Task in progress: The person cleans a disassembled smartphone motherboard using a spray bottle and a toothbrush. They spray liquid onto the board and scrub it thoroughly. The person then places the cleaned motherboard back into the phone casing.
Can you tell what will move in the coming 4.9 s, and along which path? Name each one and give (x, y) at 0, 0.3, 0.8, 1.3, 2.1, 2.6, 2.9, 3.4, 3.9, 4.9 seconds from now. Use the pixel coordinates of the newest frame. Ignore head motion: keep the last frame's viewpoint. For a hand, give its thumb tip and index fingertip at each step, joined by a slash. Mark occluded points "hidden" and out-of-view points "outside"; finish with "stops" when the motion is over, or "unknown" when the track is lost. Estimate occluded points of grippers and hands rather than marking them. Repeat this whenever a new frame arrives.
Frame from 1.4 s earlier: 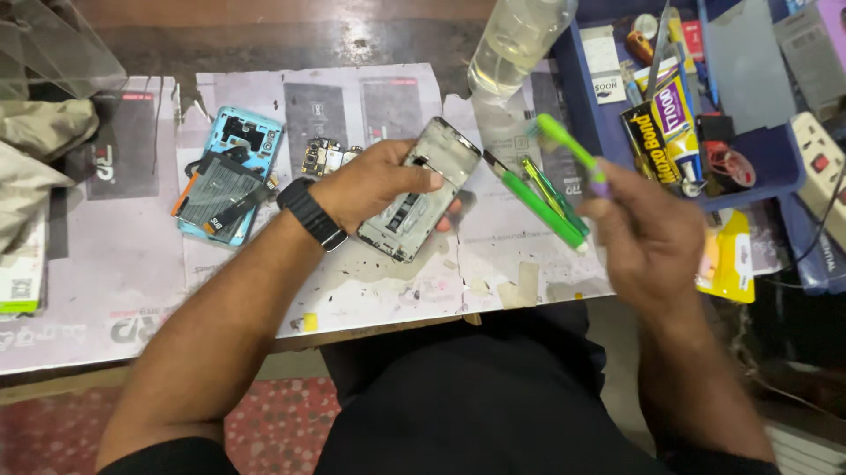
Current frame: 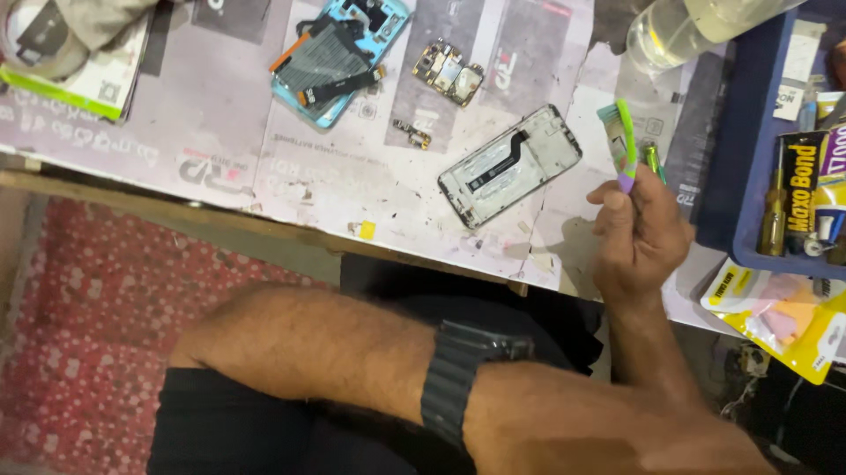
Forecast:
green and purple toothbrush: (627, 177) (634, 181) (618, 74) (477, 26) (613, 151) (645, 159) stops
smartphone motherboard: (448, 73) (448, 73) (448, 73) (448, 73) (448, 73) (448, 73) (448, 73) (503, 44) (595, 18) outside
right hand: (613, 189)/(621, 165) (613, 191)/(622, 170) (598, 111)/(600, 85) (469, 81)/(488, 25) (603, 163)/(627, 170) (699, 43)/outside (663, 88)/(751, 19) (591, 109)/(636, 46) (620, 45)/(607, 36) (700, 53)/outside

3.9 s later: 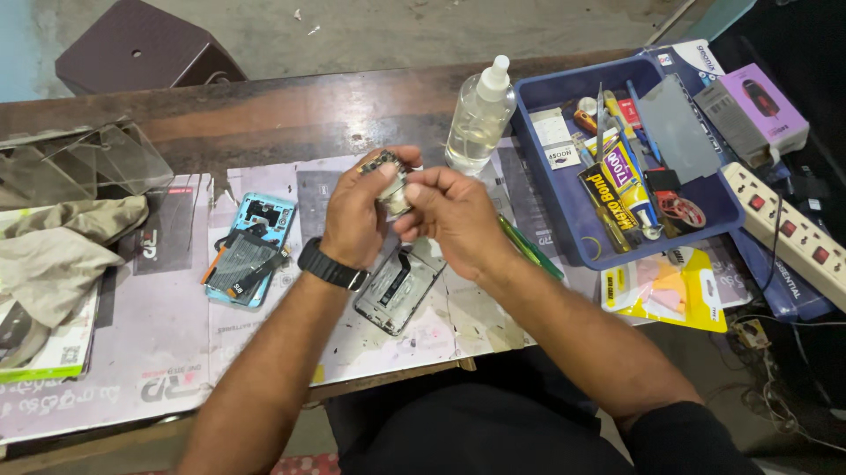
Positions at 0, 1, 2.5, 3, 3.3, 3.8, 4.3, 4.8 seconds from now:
smartphone motherboard: (390, 183) (341, 181) (340, 184) (348, 187) (350, 188) (355, 190) stops
clear spray bottle: (480, 119) (480, 119) (453, 252) (431, 239) (421, 238) (411, 235) (424, 226) (425, 228)
left hand: (387, 169)/(407, 158) (316, 145)/(360, 155) (303, 142)/(364, 148) (306, 137)/(379, 150) (309, 137)/(384, 155) (315, 138)/(386, 159) stops
right hand: (411, 192)/(404, 189) (473, 170)/(526, 87) (491, 267)/(452, 165) (417, 266)/(402, 181) (402, 261)/(384, 178) (388, 256)/(370, 177) (396, 239)/(392, 162) (397, 241)/(393, 154)

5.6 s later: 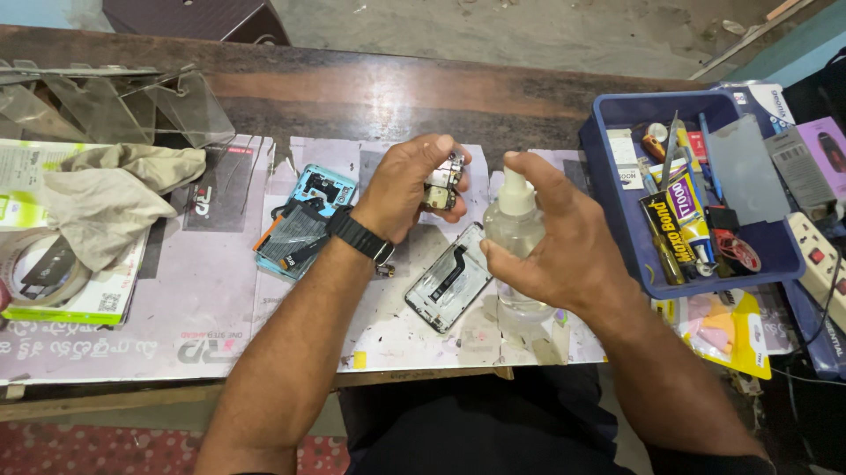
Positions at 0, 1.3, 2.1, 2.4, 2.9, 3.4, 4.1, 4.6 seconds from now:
green and purple toothbrush: (534, 255) (534, 255) (534, 255) (534, 255) (534, 255) (534, 255) (531, 230) (481, 224)
smartphone motherboard: (444, 179) (411, 182) (407, 175) (428, 181) (424, 187) (424, 184) stops
clear spray bottle: (517, 237) (486, 246) (561, 159) (569, 149) (568, 158) (556, 139) (562, 135) (562, 135)
left hand: (438, 132)/(462, 158) (389, 136)/(480, 152) (392, 133)/(476, 143) (414, 139)/(479, 146) (401, 128)/(468, 140) (415, 136)/(456, 146) (364, 120)/(459, 135) (368, 119)/(464, 142)
right hand: (487, 245)/(514, 156) (457, 251)/(477, 169) (531, 163)/(634, 77) (546, 137)/(640, 87) (536, 159)/(622, 95) (529, 127)/(615, 66) (535, 251)/(538, 233) (502, 238)/(492, 219)

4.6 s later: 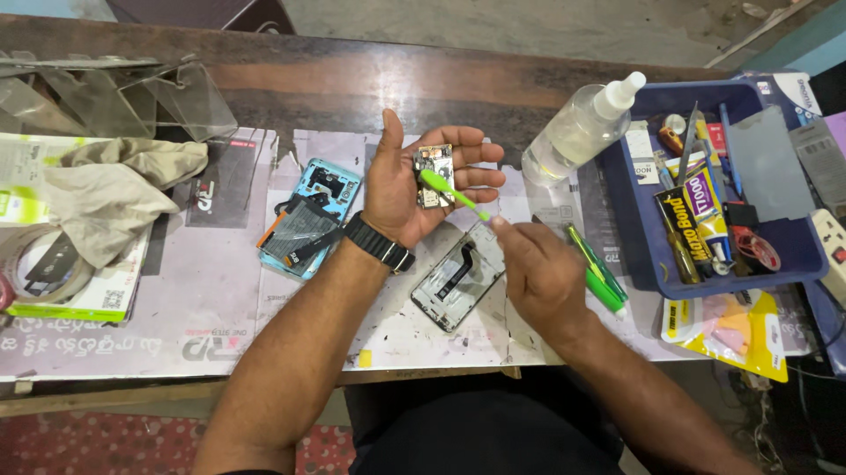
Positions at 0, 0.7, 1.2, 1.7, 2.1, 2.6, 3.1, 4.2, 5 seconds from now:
green and purple toothbrush: (493, 222) (491, 208) (500, 197) (506, 208) (499, 213) (504, 227) (493, 235) (476, 242) (492, 216)
left hand: (379, 112)/(477, 136) (386, 113)/(477, 146) (386, 112)/(478, 145) (385, 111)/(483, 141) (382, 110)/(480, 139) (376, 110)/(473, 135) (368, 109)/(467, 133) (356, 111)/(468, 123) (374, 114)/(484, 147)
right hand: (513, 236)/(504, 216) (503, 228)/(494, 203) (506, 224)/(498, 199) (522, 229)/(512, 206) (520, 235)/(510, 210) (513, 255)/(502, 234) (507, 260)/(499, 238) (491, 265)/(485, 244) (499, 237)/(497, 215)

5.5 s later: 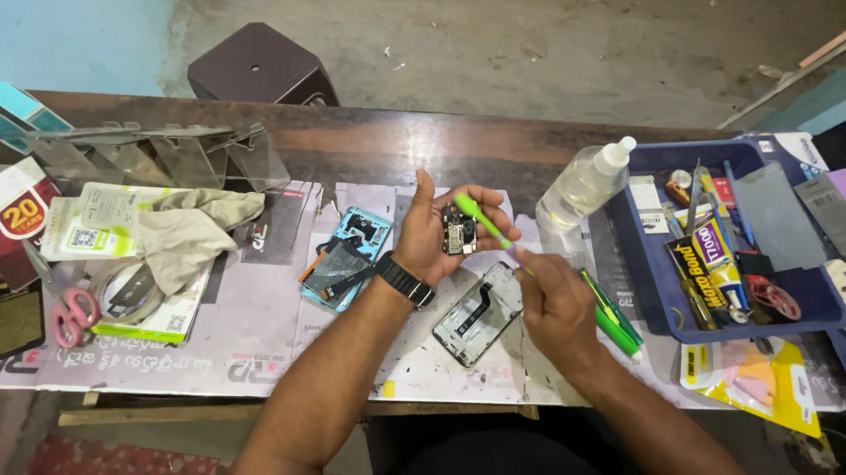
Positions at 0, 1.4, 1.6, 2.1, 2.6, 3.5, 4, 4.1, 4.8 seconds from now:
green and purple toothbrush: (512, 249) (498, 267) (509, 250) (523, 246) (516, 251) (512, 278) (511, 266) (519, 264) (491, 258)
smartphone motherboard: (459, 228) (456, 226) (458, 228) (460, 226) (457, 222) (443, 213) (444, 218) (451, 218) (453, 222)
left hand: (413, 169)/(496, 197) (401, 169)/(490, 192) (406, 170)/(494, 196) (409, 167)/(493, 193) (398, 165)/(488, 185) (378, 166)/(467, 175) (386, 166)/(477, 177) (386, 167)/(479, 178) (397, 167)/(487, 186)
right hand: (515, 275)/(512, 253) (515, 281)/(508, 261) (519, 271)/(514, 249) (531, 272)/(528, 248) (529, 270)/(528, 248) (535, 288)/(528, 268) (523, 285)/(520, 262) (525, 282)/(521, 260) (507, 277)/(503, 251)

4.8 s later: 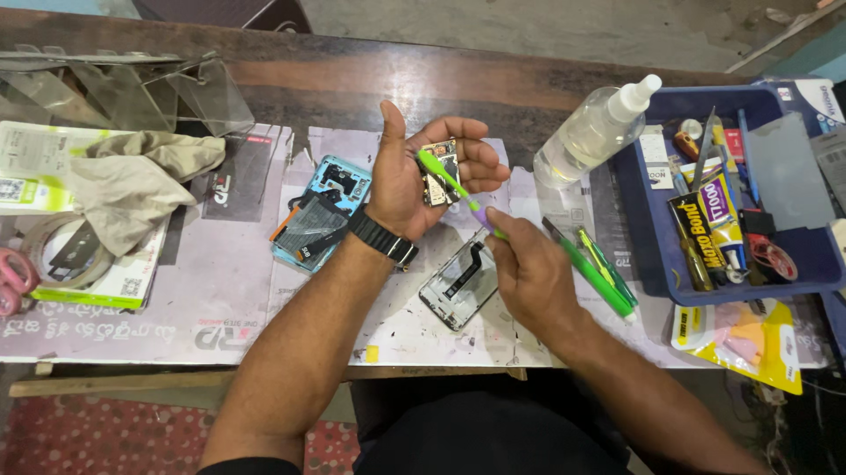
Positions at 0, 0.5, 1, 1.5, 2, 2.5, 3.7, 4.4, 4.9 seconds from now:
green and purple toothbrush: (481, 214) (493, 212) (498, 205) (502, 207) (505, 204) (511, 220) (490, 215) stops
left hand: (376, 105)/(479, 131) (378, 104)/(480, 131) (378, 104)/(482, 132) (380, 103)/(478, 129) (372, 103)/(471, 127) (361, 98)/(462, 119) (364, 97)/(470, 119) (370, 99)/(473, 124) (380, 103)/(478, 131)
right hand: (497, 235)/(495, 207) (496, 240)/(498, 213) (503, 230)/(504, 202) (510, 231)/(515, 202) (508, 238)/(510, 212) (514, 248)/(511, 224) (502, 239)/(501, 212) (495, 238)/(496, 211) (495, 234)/(497, 207)

